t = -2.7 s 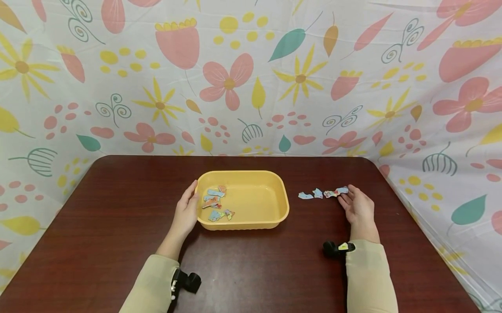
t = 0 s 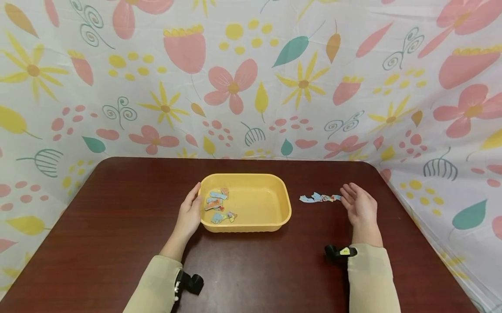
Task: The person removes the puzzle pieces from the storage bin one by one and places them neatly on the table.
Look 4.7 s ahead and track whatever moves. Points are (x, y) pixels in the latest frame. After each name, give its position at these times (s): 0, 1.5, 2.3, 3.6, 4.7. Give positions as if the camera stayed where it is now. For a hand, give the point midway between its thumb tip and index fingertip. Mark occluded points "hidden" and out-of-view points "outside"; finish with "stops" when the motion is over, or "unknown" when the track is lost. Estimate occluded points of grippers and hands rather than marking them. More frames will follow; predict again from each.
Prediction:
orange puzzle piece: (214, 205) (214, 205) (214, 205) (224, 199) (265, 187)
right hand: (360, 181) (262, 178) (224, 195) (229, 206) (272, 180)

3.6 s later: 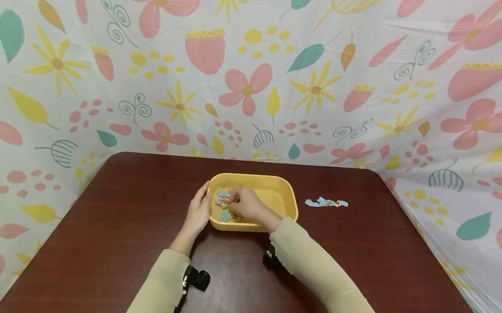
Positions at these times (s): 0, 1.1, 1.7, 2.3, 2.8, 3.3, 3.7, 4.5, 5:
orange puzzle piece: (232, 199) (274, 189) (314, 189) (340, 195) (355, 198) (357, 205) (355, 204) (354, 204) hidden
right hand: (238, 205) (281, 181) (324, 183) (353, 190) (370, 196) (373, 201) (371, 200) (372, 196) (354, 187)

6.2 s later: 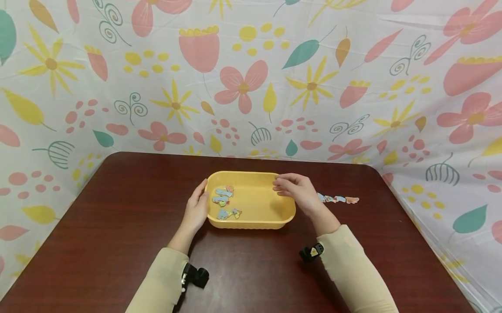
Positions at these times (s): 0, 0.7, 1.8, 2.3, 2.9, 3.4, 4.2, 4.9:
long blue and yellow puzzle piece: (230, 214) (230, 214) (228, 212) (232, 204) (238, 196) (253, 191) (284, 189) (314, 194)
right hand: (284, 179) (249, 189) (244, 212) (245, 206) (253, 199) (267, 193) (298, 189) (327, 191)

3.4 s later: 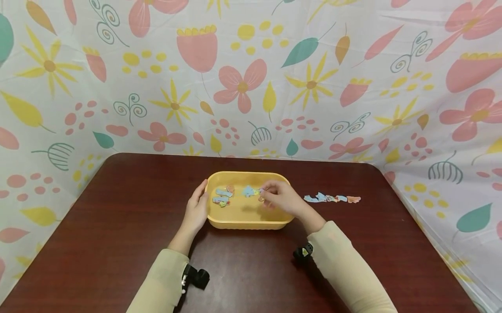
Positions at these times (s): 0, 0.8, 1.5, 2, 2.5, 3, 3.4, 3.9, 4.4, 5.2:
long blue and yellow puzzle piece: (253, 191) (284, 189) (315, 194) (313, 205) stops
right hand: (267, 193) (299, 189) (328, 191) (329, 202) (333, 200) (337, 198) (336, 196) (326, 189) (311, 184) (279, 181)

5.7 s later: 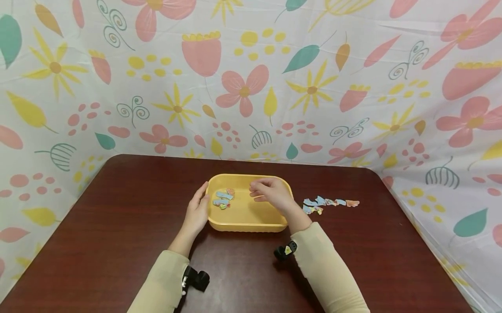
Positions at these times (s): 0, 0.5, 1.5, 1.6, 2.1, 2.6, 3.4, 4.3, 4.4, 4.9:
blue puzzle piece with yellow tab: (221, 203) (221, 203) (221, 203) (221, 203) (220, 202) (220, 202) (217, 201) (219, 198) (220, 196) (238, 190)
right hand: (259, 184) (246, 183) (240, 192) (239, 194) (233, 202) (231, 205) (231, 205) (231, 199) (232, 197) (250, 191)

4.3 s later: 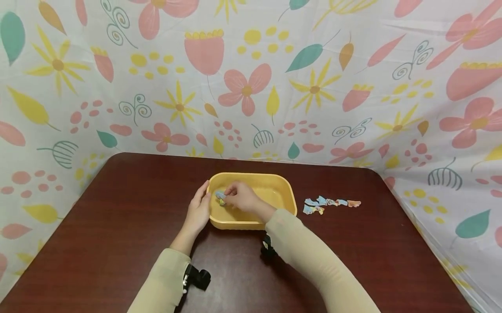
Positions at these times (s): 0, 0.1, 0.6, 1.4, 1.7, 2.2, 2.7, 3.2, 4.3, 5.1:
blue puzzle piece with yellow tab: (220, 197) (222, 195) (240, 190) (281, 185) (294, 187) (315, 193) (329, 201) (335, 206) (335, 210) (335, 211)
right hand: (232, 198) (234, 196) (252, 190) (292, 184) (305, 185) (324, 191) (340, 195) (348, 200) (356, 203) (349, 195)

